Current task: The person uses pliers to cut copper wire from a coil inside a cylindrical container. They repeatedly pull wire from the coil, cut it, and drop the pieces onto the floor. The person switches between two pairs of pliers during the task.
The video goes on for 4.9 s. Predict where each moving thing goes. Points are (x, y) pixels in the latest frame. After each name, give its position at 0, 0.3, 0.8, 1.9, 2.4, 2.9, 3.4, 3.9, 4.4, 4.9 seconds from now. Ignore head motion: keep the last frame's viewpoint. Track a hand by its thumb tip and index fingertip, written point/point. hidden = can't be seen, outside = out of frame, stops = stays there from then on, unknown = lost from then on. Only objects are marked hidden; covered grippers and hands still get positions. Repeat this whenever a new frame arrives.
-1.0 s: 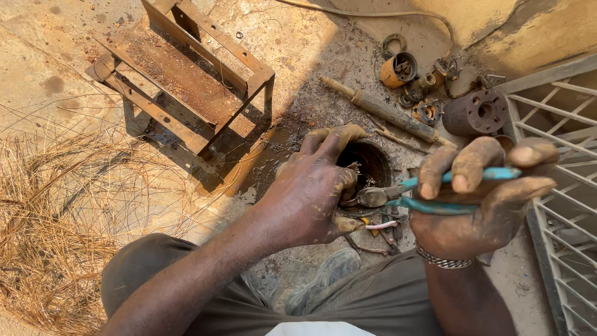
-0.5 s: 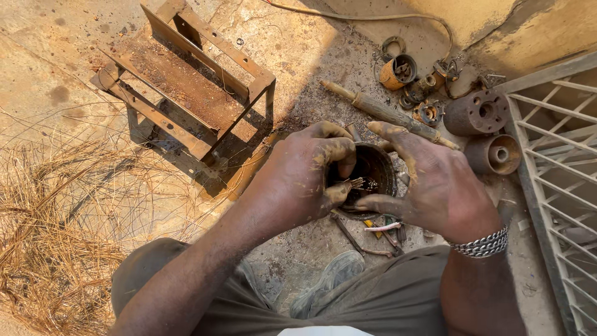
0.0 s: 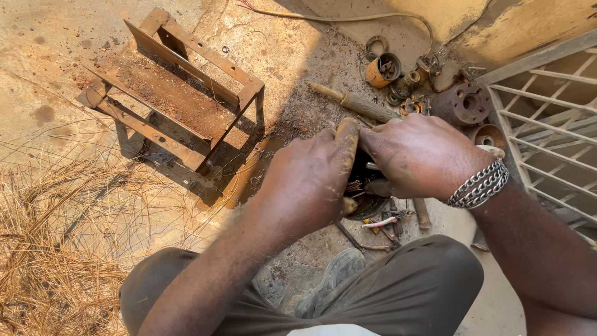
teal-handled cutting pliers: hidden hidden (462, 177) (381, 189) (366, 186) (364, 188) (462, 212) (429, 189) hidden hidden
yellowish cylindrical metal motor casing: (360, 185) (362, 185) (351, 188) (352, 194) (344, 197) (341, 197) (348, 189) (355, 184) (371, 182) (344, 155)
left hand: (343, 189)/(352, 129) (344, 168)/(353, 123) (346, 175)/(362, 136) (356, 172)/(354, 161) (353, 177)/(350, 154) (353, 179)/(353, 154) (353, 173)/(358, 152) (362, 171)/(364, 148) (384, 188)/(403, 121) (345, 197)/(329, 175)
right hand: (380, 180)/(365, 134) (378, 178)/(370, 145) (475, 139)/(485, 107) (403, 214)/(406, 173) (391, 220)/(393, 168) (384, 212)/(382, 171) (506, 219)/(511, 188) (381, 242)/(377, 189) (366, 219)/(362, 179) (358, 186)/(358, 153)

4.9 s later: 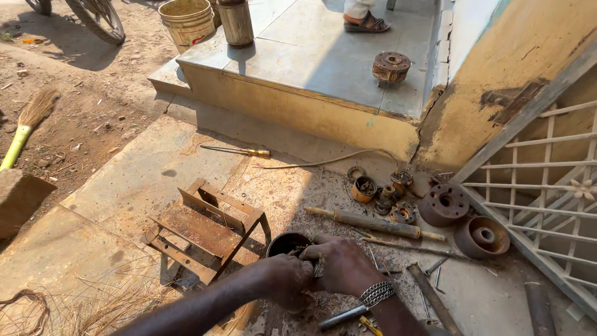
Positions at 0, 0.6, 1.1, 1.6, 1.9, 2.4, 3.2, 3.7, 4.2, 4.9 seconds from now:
teal-handled cutting pliers: hidden hidden hidden (331, 284) (331, 284) (331, 284) (325, 263) (299, 268) (286, 277) (285, 277)
yellowish cylindrical metal motor casing: (291, 266) (291, 275) (287, 273) (290, 278) (287, 279) (279, 277) (266, 260) (266, 260) (274, 292) (278, 287)
left hand: (306, 302)/(295, 286) (294, 293)/(300, 280) (293, 267)/(293, 260) (297, 266)/(292, 260) (296, 258)/(293, 252) (284, 255)/(284, 221) (326, 265)/(327, 234) (297, 258)/(295, 249) (278, 228)/(273, 206) (279, 227)/(280, 208)
right hand: (313, 289)/(305, 261) (303, 283)/(291, 250) (311, 291)/(295, 246) (316, 281)/(305, 246) (314, 279)/(303, 242) (314, 280)/(299, 238) (326, 254)/(350, 223) (298, 288)/(310, 265) (313, 323)/(320, 299) (299, 303)/(310, 284)

